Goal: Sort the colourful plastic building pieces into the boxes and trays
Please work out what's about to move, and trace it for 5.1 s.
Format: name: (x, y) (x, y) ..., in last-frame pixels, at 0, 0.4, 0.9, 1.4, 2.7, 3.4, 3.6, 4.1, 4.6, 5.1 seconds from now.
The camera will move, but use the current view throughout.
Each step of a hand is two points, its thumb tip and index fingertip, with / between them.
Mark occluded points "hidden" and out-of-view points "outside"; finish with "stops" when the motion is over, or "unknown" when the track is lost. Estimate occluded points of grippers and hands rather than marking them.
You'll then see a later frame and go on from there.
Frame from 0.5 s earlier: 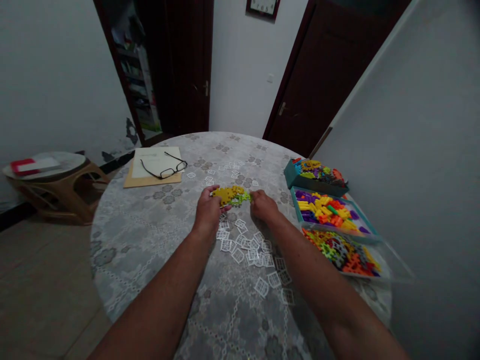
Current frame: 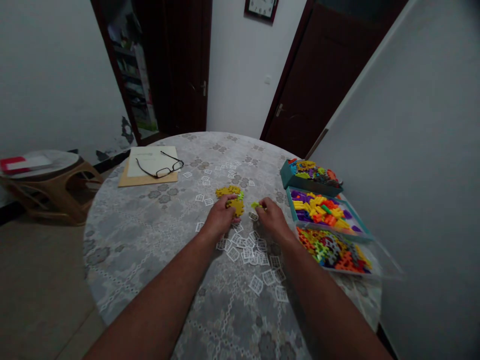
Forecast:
small bunch of lime green pieces: (255, 205) (251, 217) (262, 219) (325, 171) (314, 179) (311, 182) (311, 183) (313, 185) (322, 167) hidden
left hand: (238, 210)/(239, 197) (250, 213)/(251, 205) (259, 214)/(258, 202) (242, 200)/(239, 198) (243, 207)/(242, 207) (245, 209)/(243, 210) (245, 210)/(244, 211) (246, 211)/(245, 212) (242, 208)/(241, 209) (230, 202)/(231, 201)
right hand: (258, 208)/(258, 208) (253, 217)/(253, 213) (256, 220)/(254, 212) (325, 173)/(327, 169) (313, 179)/(314, 163) (315, 181)/(314, 181) (315, 181)/(314, 181) (315, 185)/(312, 185) (325, 165)/(321, 165) (288, 178)/(284, 176)

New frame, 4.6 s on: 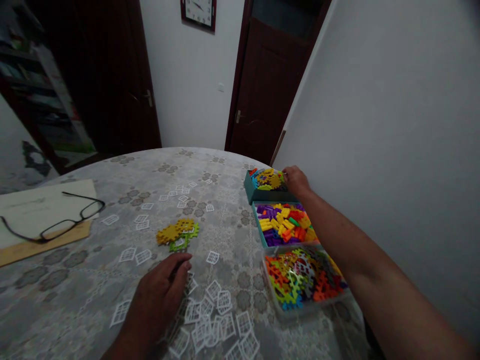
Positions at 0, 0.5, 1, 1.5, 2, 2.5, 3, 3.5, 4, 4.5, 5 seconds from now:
bunch of yellow gears and green pieces: (178, 234) (178, 234) (168, 239) (189, 251) (215, 264) (214, 268) (226, 265) (221, 272) (213, 272) (214, 270) (199, 271)
left hand: (188, 262)/(191, 259) (169, 258)/(176, 252) (156, 253)/(153, 235) (170, 254)/(175, 243) (204, 270)/(202, 249) (197, 258)/(196, 259) (201, 264)/(194, 264) (209, 280)/(214, 277) (204, 267)/(199, 270) (221, 278)/(209, 260) (191, 268)/(187, 253)
right hand: (285, 174)/(282, 173) (248, 199)/(244, 196) (162, 253)/(169, 226) (188, 258)/(190, 258) (215, 251)/(215, 252) (215, 249)/(214, 257) (231, 243)/(226, 246) (228, 244)/(226, 249) (233, 238)/(229, 249) (228, 245)/(227, 257) (217, 253)/(218, 255)

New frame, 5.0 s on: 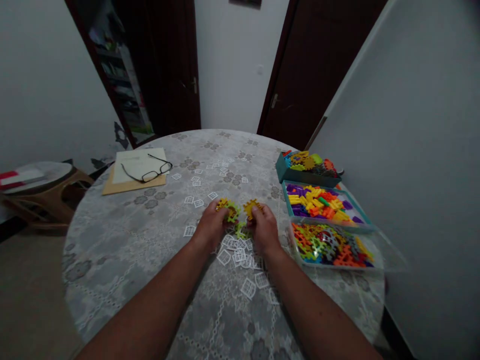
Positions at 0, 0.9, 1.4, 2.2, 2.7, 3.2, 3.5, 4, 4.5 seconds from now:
bunch of yellow gears and green pieces: (239, 212) (239, 215) (294, 165) (298, 157) (296, 158) (294, 159) (300, 158) stops
left hand: (233, 211)/(229, 203) (241, 210)/(241, 207) (241, 207)/(240, 207) (239, 213)/(240, 215) (240, 213)/(241, 216) (239, 212)/(240, 215) (231, 206)/(232, 203) (238, 234)/(248, 218) (241, 232)/(245, 221)
right hand: (252, 206)/(251, 209) (237, 214)/(239, 206) (292, 171)/(295, 164) (306, 154)/(300, 151) (305, 158)/(300, 152) (302, 156)/(296, 147) (274, 236)/(273, 197) (254, 290)/(257, 251) (246, 299)/(254, 254)

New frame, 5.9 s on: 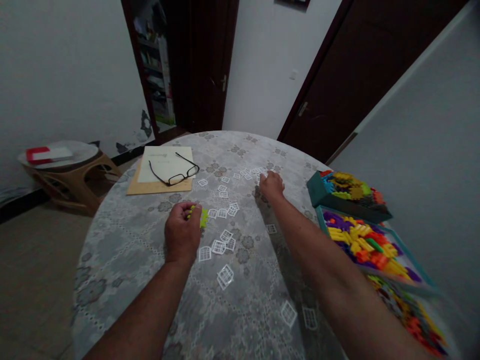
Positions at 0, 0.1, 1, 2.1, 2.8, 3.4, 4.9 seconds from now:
lime green square piece: (201, 217) (201, 217) (202, 214) (197, 213) (197, 213) (186, 212) (196, 217)
pile of white square frame pieces: (257, 175) (257, 175) (268, 183) (257, 190) (258, 190) (258, 190) (259, 179)
left hand: (200, 206)/(195, 207) (200, 206)/(195, 207) (201, 206)/(196, 204) (193, 205)/(191, 204) (193, 204)/(190, 204) (179, 204)/(176, 204) (191, 205)/(188, 208)
right hand: (262, 174)/(267, 173) (256, 186)/(262, 181) (261, 283)/(265, 251) (238, 215)/(238, 202) (226, 297)/(221, 268) (196, 276)/(189, 249) (225, 178)/(225, 170)

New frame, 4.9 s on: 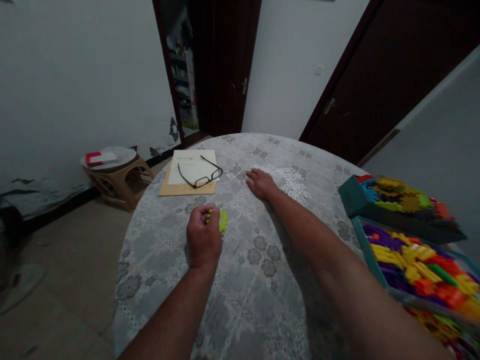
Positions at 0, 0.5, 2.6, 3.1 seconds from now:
pile of white square frame pieces: (287, 183) (290, 186) (280, 173) (279, 174)
right hand: (248, 181)/(248, 173) (226, 189)/(225, 179) (273, 196)/(277, 191) (289, 197)/(288, 194)

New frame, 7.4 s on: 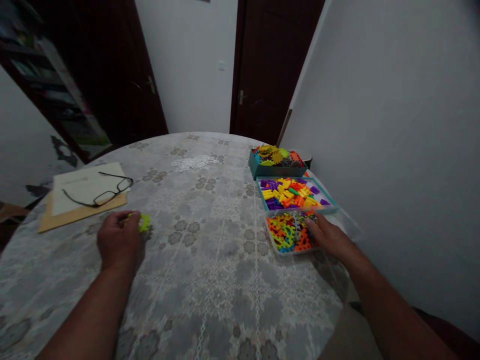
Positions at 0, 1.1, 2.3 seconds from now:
lime green square piece: hidden (199, 223) (275, 155)
right hand: (307, 220)/(309, 217) (319, 216)/(313, 215) (279, 158)/(278, 158)

